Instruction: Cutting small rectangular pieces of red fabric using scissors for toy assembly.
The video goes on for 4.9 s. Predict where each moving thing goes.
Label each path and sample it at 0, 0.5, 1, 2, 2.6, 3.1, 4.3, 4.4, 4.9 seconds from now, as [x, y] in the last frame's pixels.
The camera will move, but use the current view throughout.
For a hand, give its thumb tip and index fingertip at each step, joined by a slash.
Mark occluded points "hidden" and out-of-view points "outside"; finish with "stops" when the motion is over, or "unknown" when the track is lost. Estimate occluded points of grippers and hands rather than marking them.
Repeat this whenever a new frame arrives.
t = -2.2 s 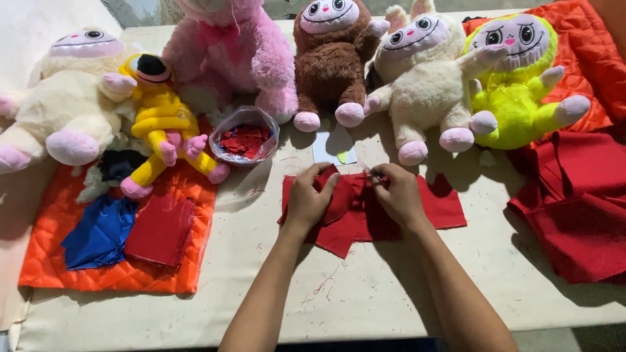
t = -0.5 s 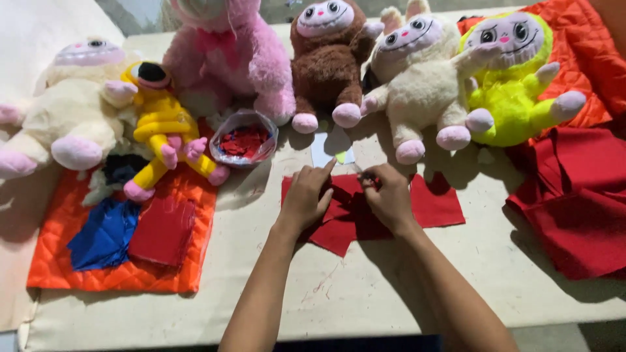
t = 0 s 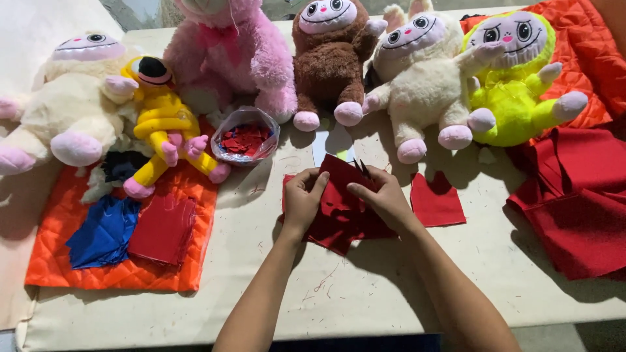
thread snips: [365, 173] [367, 180] [373, 170] [458, 180] [457, 187] [454, 184] [364, 171] [370, 166] [363, 180]
notched red fabric piece: [340, 191] [354, 210] [347, 192] [434, 202] stops
rectangular red fabric piece: [334, 237] [334, 237] [334, 237] [334, 237] [334, 237] [334, 237] [349, 214] [349, 204] [339, 208]
left hand: [326, 175]/[329, 173] [347, 199]/[347, 197] [342, 186]/[342, 181] [329, 176]/[331, 177] [331, 177]/[332, 176] [328, 187]/[326, 173] [346, 207]/[348, 206] [335, 189]/[339, 183] [322, 180]/[326, 178]
right hand: [347, 185]/[352, 183] [350, 197]/[356, 196] [361, 177]/[362, 176] [447, 186]/[447, 185] [450, 188]/[446, 182] [441, 172]/[442, 173] [346, 178]/[349, 186] [361, 164]/[362, 179] [346, 195]/[356, 196]

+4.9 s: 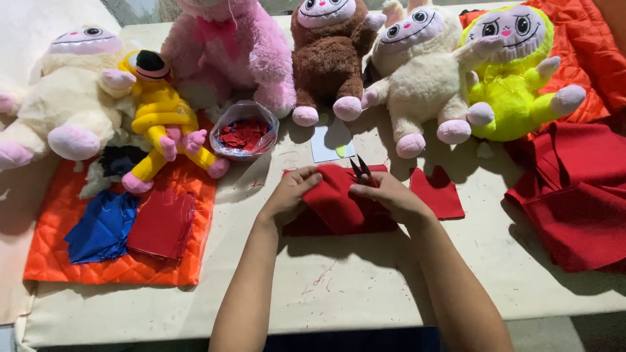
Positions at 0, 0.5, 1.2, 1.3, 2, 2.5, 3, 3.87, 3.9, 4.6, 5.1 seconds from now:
thread snips: [363, 174] [382, 163] [362, 178] [369, 171] [370, 169] [367, 172] [358, 180] [353, 181] stops
rectangular red fabric piece: [339, 199] [343, 198] [332, 216] [332, 209] [329, 195] [325, 187] stops
left hand: [323, 174]/[327, 172] [323, 189]/[324, 181] [339, 197]/[344, 183] [329, 190]/[334, 175] [324, 183]/[330, 173] [328, 170]/[324, 164] [317, 163]/[313, 167] [320, 165]/[315, 167] [320, 165]/[315, 167] [319, 163]/[315, 167] [328, 171]/[323, 171]
right hand: [346, 189]/[356, 190] [354, 176]/[366, 181] [344, 194]/[349, 188] [350, 186]/[354, 184] [350, 181]/[356, 180] [377, 155]/[366, 189] [358, 170]/[356, 194] stops

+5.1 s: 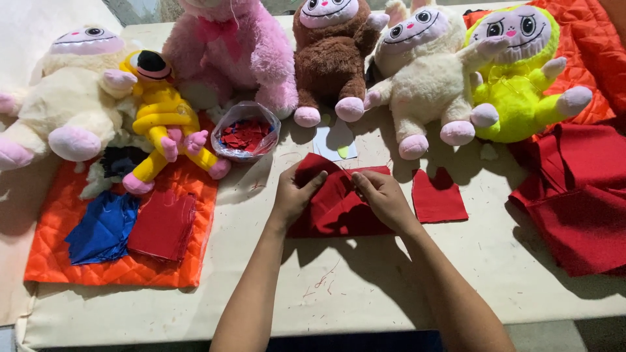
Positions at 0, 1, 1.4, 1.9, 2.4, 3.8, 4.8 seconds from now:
left hand: [331, 172]/[325, 172] [331, 168]/[325, 173] [335, 171]/[329, 175] [336, 171]/[331, 181] [348, 184]/[341, 193] [347, 183]/[341, 193] [333, 167]/[325, 182]
right hand: [356, 172]/[355, 194] [362, 168]/[354, 181] [355, 172]/[350, 189] [359, 170]/[351, 181] [358, 171]/[349, 183] [358, 173]/[355, 192] [354, 174]/[353, 196]

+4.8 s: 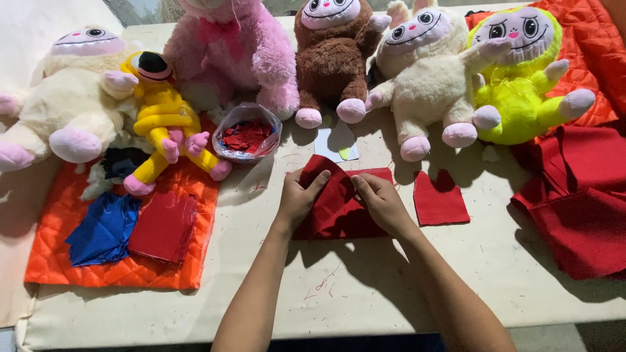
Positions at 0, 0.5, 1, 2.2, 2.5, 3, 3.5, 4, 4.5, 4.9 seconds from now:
thread snips: [355, 183] [355, 177] [359, 176] [368, 170] [364, 186] [376, 153] [311, 132] [380, 167] [404, 189] [404, 189]
rectangular red fabric piece: [330, 194] [324, 191] [321, 191] [328, 202] [332, 205] [342, 204] stops
left hand: [334, 169]/[326, 184] [326, 165]/[320, 183] [318, 164]/[313, 181] [343, 176]/[337, 183] [317, 175]/[317, 174] [364, 223]/[344, 169] [353, 228]/[320, 166] [355, 230]/[329, 169] [339, 175]/[331, 160] [329, 149]/[310, 143]
right hand: [354, 176]/[354, 198] [361, 172]/[358, 191] [365, 167]/[363, 192] [341, 182]/[347, 183] [354, 203]/[359, 203] [377, 162]/[363, 164] [377, 153]/[367, 155] [389, 182]/[396, 157] [355, 167]/[368, 157] [338, 150]/[365, 146]

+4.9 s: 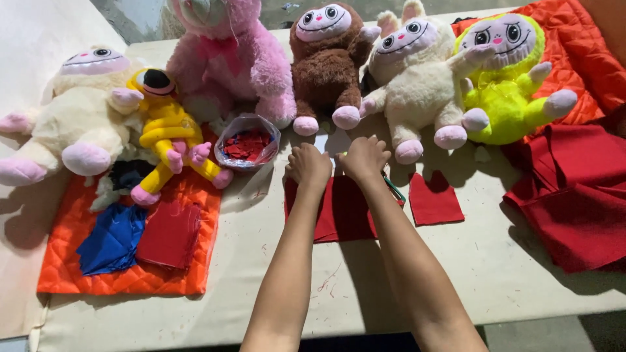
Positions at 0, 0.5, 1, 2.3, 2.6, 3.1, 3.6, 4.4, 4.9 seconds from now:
white paper template: [334, 149] [333, 167] [340, 205] [330, 209] [333, 207] [342, 206] stops
yellow tailor's chalk: [342, 155] [363, 154] [361, 176] hidden hidden hidden [375, 169] [365, 165] [370, 162]
left hand: [326, 155]/[308, 150] [313, 153]/[309, 148] [345, 216]/[330, 191] [310, 192]/[310, 178] [305, 190]/[310, 179] [339, 207]/[339, 191] [349, 214]/[348, 195] stops
right hand: [335, 155]/[360, 150] [352, 166]/[360, 159] [358, 172]/[364, 166] [345, 191]/[350, 187] [337, 200]/[351, 190] [351, 185]/[352, 178] [367, 171]/[371, 156] [364, 167]/[368, 158] [369, 162]/[373, 154]

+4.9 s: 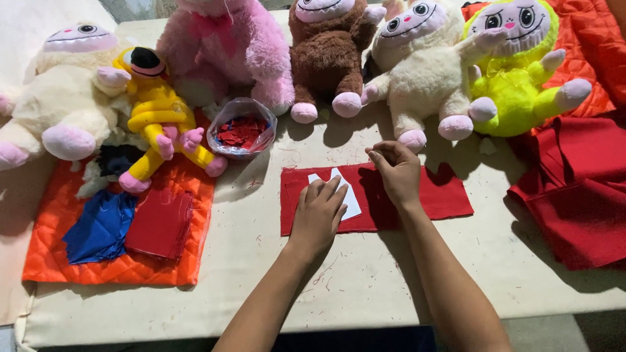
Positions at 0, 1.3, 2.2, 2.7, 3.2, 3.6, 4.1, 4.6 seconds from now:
yellow tailor's chalk: [371, 152] [371, 156] [358, 174] [359, 174] [355, 177] [352, 180] [346, 172] [348, 158]
right hand: [370, 152]/[374, 144] [372, 155]/[372, 146] [360, 172]/[359, 163] [362, 172]/[361, 164] [357, 176]/[355, 168] [354, 176]/[354, 171] [346, 173]/[349, 167] [349, 159]/[352, 155]

